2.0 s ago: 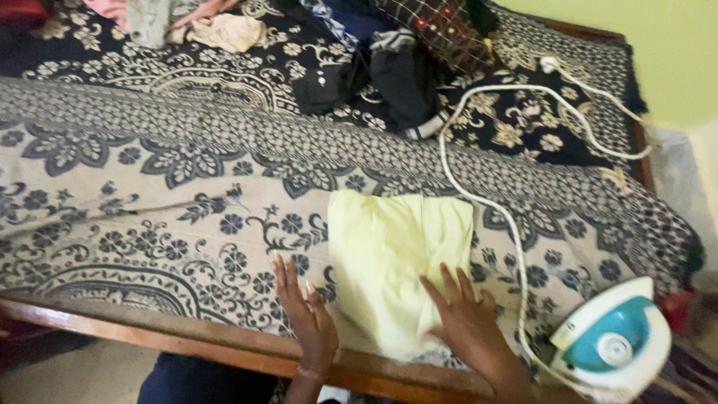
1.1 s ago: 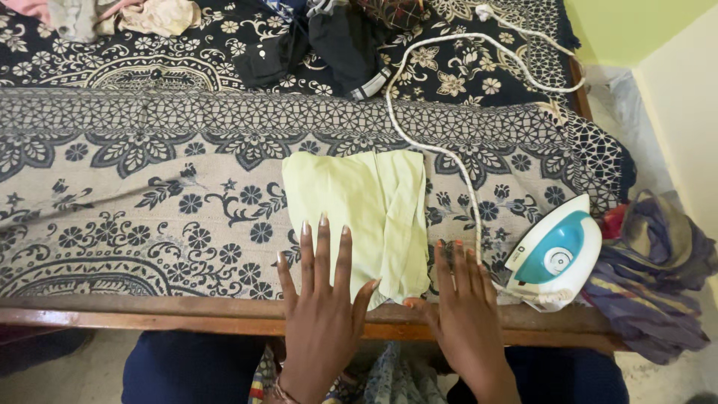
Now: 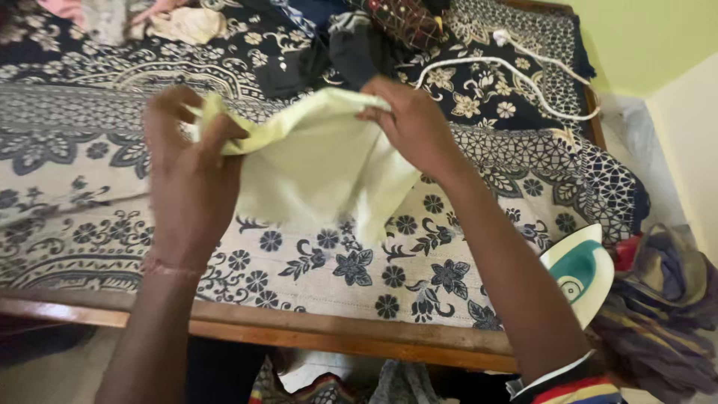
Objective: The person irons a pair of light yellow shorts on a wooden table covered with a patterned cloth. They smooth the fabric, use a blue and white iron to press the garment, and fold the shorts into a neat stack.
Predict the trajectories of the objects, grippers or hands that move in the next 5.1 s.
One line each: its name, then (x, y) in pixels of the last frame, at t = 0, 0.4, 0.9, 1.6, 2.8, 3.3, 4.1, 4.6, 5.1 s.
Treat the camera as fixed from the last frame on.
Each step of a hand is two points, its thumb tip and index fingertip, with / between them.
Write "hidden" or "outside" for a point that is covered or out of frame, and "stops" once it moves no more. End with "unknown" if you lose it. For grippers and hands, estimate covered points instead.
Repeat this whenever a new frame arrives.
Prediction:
light yellow shorts: (314, 163) (281, 203) (310, 225) (319, 233) (338, 246) (343, 251) (341, 270) (334, 248) (338, 257)
left hand: (241, 144)/(235, 141) (346, 303)/(334, 282) (225, 259)/(210, 260) (349, 320)/(346, 292) (203, 233)/(183, 233) (240, 193)/(227, 169) (281, 176)/(276, 149) (242, 143)/(241, 138) (182, 238)/(175, 223)
right hand: (363, 117)/(368, 110) (389, 192)/(382, 186) (289, 256)/(286, 241) (356, 213)/(356, 205) (476, 272)/(485, 248) (452, 239)/(462, 219) (449, 209)/(460, 208) (466, 198)/(479, 193) (464, 250)/(467, 232)

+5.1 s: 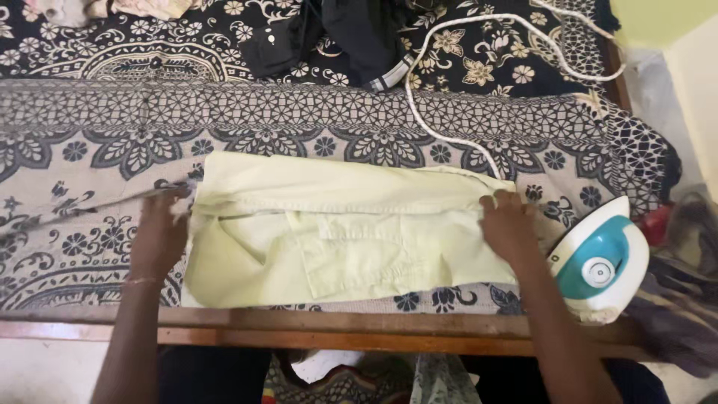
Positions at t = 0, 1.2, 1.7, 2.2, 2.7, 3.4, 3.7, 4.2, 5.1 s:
light yellow shorts: (348, 230) (370, 240) (354, 222) (334, 213) (346, 229) (346, 229) (346, 229) (346, 229) (351, 220)
blue and white iron: (600, 264) (600, 264) (611, 267) (491, 210) (378, 234) (580, 235) (643, 219) (649, 207) (633, 204)
left hand: (189, 216)/(181, 201) (235, 167)/(227, 159) (225, 236)/(182, 229) (194, 269)/(182, 281) (314, 197)/(301, 171) (310, 204)/(289, 175) (311, 208)/(288, 175) (305, 212)/(310, 180) (199, 115)/(187, 97)
right hand: (481, 223)/(485, 204) (509, 299)/(496, 264) (615, 276)/(655, 261) (501, 221)/(535, 164) (388, 226)/(391, 182) (594, 220)/(598, 174) (642, 210)/(656, 167) (562, 192)/(581, 157) (479, 145)/(498, 152)

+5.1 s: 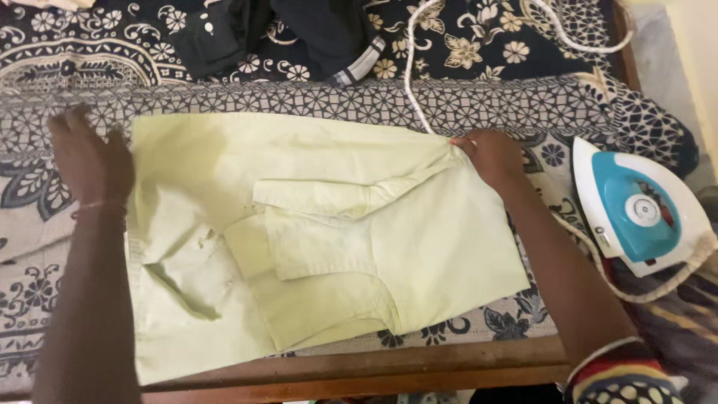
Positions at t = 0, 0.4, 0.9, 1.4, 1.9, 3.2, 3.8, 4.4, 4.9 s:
light yellow shorts: (316, 236) (305, 233) (298, 232) (305, 218) (329, 250) stops
blue and white iron: (639, 209) (639, 209) (639, 209) (639, 209) (623, 193) (492, 220) (466, 244) (451, 239) (470, 205)
left hand: (115, 135)/(95, 116) (242, 254)/(229, 210) (109, 260)/(90, 250) (142, 297)/(131, 306) (350, 239)/(327, 203) (315, 202)/(289, 173) (310, 208)/(299, 180) (307, 207)/(297, 180) (300, 208)/(292, 186)
right hand: (452, 140)/(472, 145) (355, 202)/(338, 190) (262, 310)/(255, 264) (381, 260)/(409, 216) (639, 188)/(672, 168) (507, 214)/(514, 173) (484, 248)/(485, 210) (465, 236)/(468, 193) (489, 202)/(489, 157)

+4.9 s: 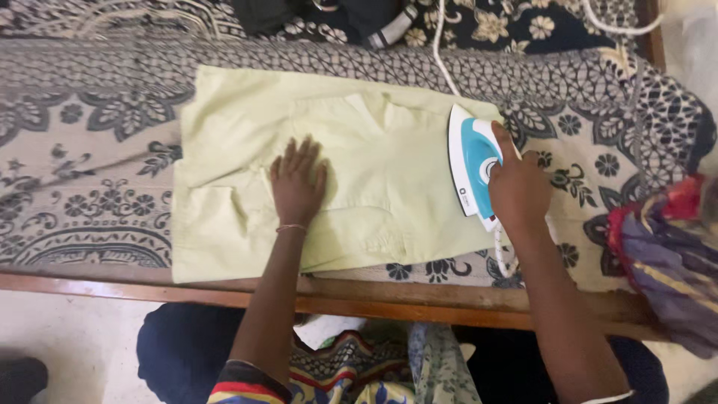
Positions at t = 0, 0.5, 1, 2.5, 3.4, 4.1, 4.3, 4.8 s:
blue and white iron: (478, 166) (500, 195) (444, 201) (479, 204) (501, 204) (451, 161) (494, 207) (520, 200)
left hand: (322, 163)/(317, 144) (309, 202)/(298, 170) (354, 203)/(340, 170) (353, 208)/(340, 177) (363, 197)/(355, 167) (358, 199)/(351, 168) stops
right hand: (497, 168)/(499, 124) (514, 187)/(521, 144) (449, 209)/(464, 168) (487, 207)/(514, 167) (506, 207)/(534, 179) (459, 168)/(484, 133) (508, 214)/(531, 180) (534, 207)/(558, 165)

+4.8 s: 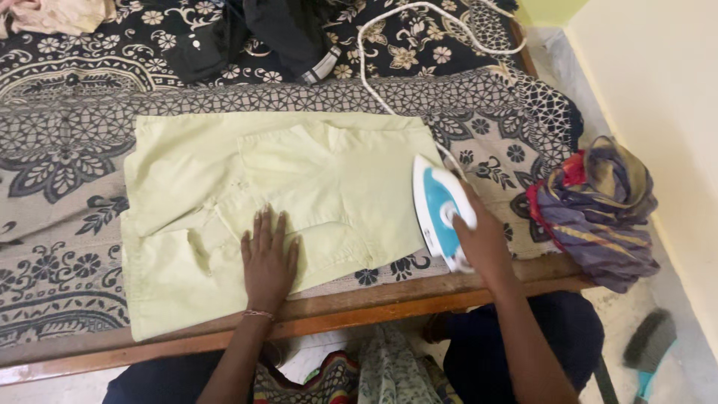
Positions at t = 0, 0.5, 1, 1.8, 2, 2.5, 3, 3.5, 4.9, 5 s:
blue and white iron: (443, 213) (436, 188) (399, 200) (385, 223) (390, 221) (387, 226) (374, 221) (357, 191) (369, 234) (365, 225)
left hand: (296, 241)/(281, 213) (298, 241)/(283, 213) (292, 242)/(281, 215) (288, 241)/(280, 216) (287, 240)/(281, 217) (288, 243)/(283, 221) (285, 248)/(278, 222) (274, 246)/(264, 226) stops
right hand: (453, 218)/(463, 179) (446, 192)/(457, 155) (406, 204)/(418, 168) (398, 233)/(410, 197) (520, 144)/(532, 116) (400, 239)/(411, 212) (373, 242)/(390, 196) (364, 196)/(375, 154) (376, 246)/(384, 201) (372, 231)/(381, 191)

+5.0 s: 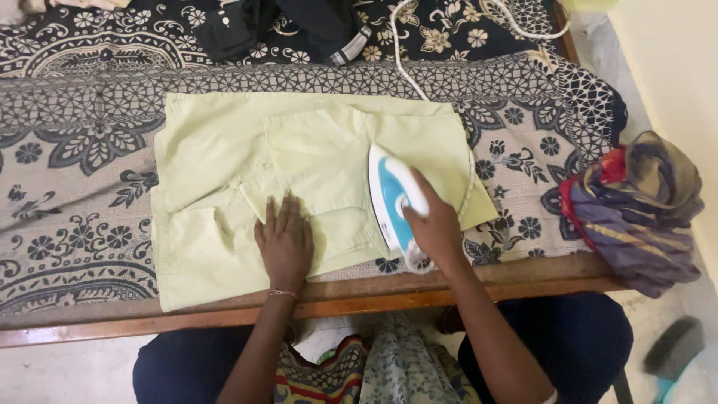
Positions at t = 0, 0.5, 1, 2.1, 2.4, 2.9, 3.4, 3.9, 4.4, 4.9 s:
blue and white iron: (397, 204) (418, 215) (426, 166) (328, 203) (349, 231) (457, 216) (469, 213) stops
left hand: (305, 220)/(295, 198) (302, 219)/(293, 199) (302, 222)/(294, 201) (266, 226)/(246, 205) (256, 228)/(237, 209) (241, 219)/(226, 212) (260, 200)/(250, 206) (242, 189)/(236, 194) (230, 186)/(222, 185) (258, 177)/(248, 177)
right hand: (404, 211)/(415, 171) (430, 228)/(438, 181) (436, 170)/(450, 127) (350, 196)/(329, 169) (372, 222)/(350, 196) (473, 209)/(469, 170) (284, 220)/(306, 182) (325, 248)/(309, 218) (325, 278)/(304, 248) (330, 269)/(310, 243)

